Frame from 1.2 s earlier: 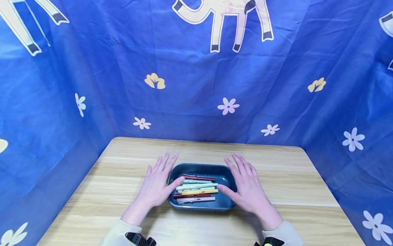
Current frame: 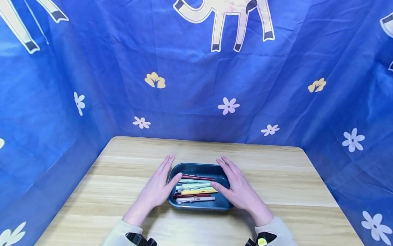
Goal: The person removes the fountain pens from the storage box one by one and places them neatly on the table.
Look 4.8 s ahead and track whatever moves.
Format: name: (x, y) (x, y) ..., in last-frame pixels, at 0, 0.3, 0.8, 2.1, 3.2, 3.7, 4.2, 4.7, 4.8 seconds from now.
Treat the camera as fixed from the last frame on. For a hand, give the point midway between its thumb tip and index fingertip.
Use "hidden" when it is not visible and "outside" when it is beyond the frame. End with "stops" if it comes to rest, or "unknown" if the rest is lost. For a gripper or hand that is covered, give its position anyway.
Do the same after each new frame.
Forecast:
right hand: (205, 172) (202, 173) (200, 173) (197, 175) (195, 177) stops

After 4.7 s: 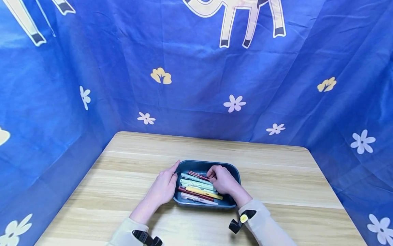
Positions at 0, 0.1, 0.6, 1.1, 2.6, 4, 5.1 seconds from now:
dark red fountain pen: (203, 178) (204, 178) (203, 180) (204, 180) (207, 170) (217, 168) (236, 164)
right hand: (199, 179) (199, 178) (197, 181) (195, 182) (201, 167) (215, 166) (235, 163)

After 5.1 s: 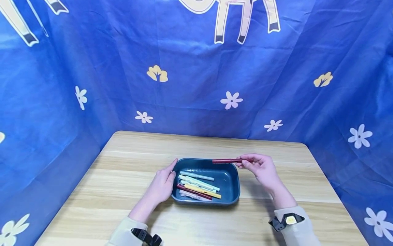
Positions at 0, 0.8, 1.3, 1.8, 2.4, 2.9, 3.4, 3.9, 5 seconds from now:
dark red fountain pen: (233, 161) (245, 161) (251, 161) (256, 163) (260, 166) (259, 170) (258, 172) stops
right hand: (232, 160) (244, 160) (249, 162) (255, 164) (259, 167) (258, 171) (256, 173) (255, 173) (254, 176)

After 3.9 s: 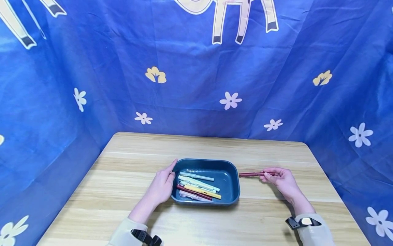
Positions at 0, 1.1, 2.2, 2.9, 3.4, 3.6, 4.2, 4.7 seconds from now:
right hand: (255, 173) (254, 175) (255, 176) (256, 175) (253, 169) (252, 167) (246, 162) (236, 160)

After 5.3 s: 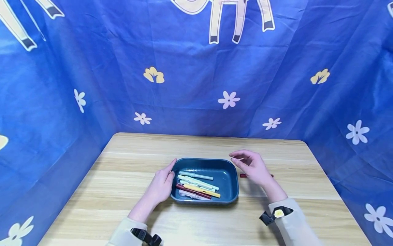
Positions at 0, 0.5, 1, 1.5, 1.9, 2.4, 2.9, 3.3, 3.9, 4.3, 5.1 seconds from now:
gray-blue fountain pen: (196, 176) (196, 176) (196, 176) (196, 176) (196, 176) (196, 176) (196, 175) (195, 175) (196, 172) (198, 170) (203, 169)
right hand: (222, 158) (212, 161) (203, 164) (196, 170) (194, 173) (194, 176) (195, 177) (194, 176) (192, 173) (195, 169) (202, 167)

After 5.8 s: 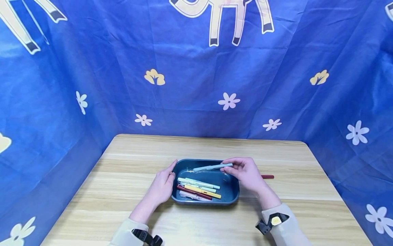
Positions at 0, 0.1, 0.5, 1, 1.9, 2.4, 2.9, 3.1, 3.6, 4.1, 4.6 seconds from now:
gray-blue fountain pen: (213, 167) (214, 167) (219, 165) (225, 165) (240, 168) (245, 169) (250, 171) (253, 171) (261, 172) (263, 175) (262, 179)
right hand: (213, 166) (214, 166) (220, 165) (227, 165) (243, 168) (247, 169) (253, 172) (256, 172) (263, 173) (265, 176) (263, 180)

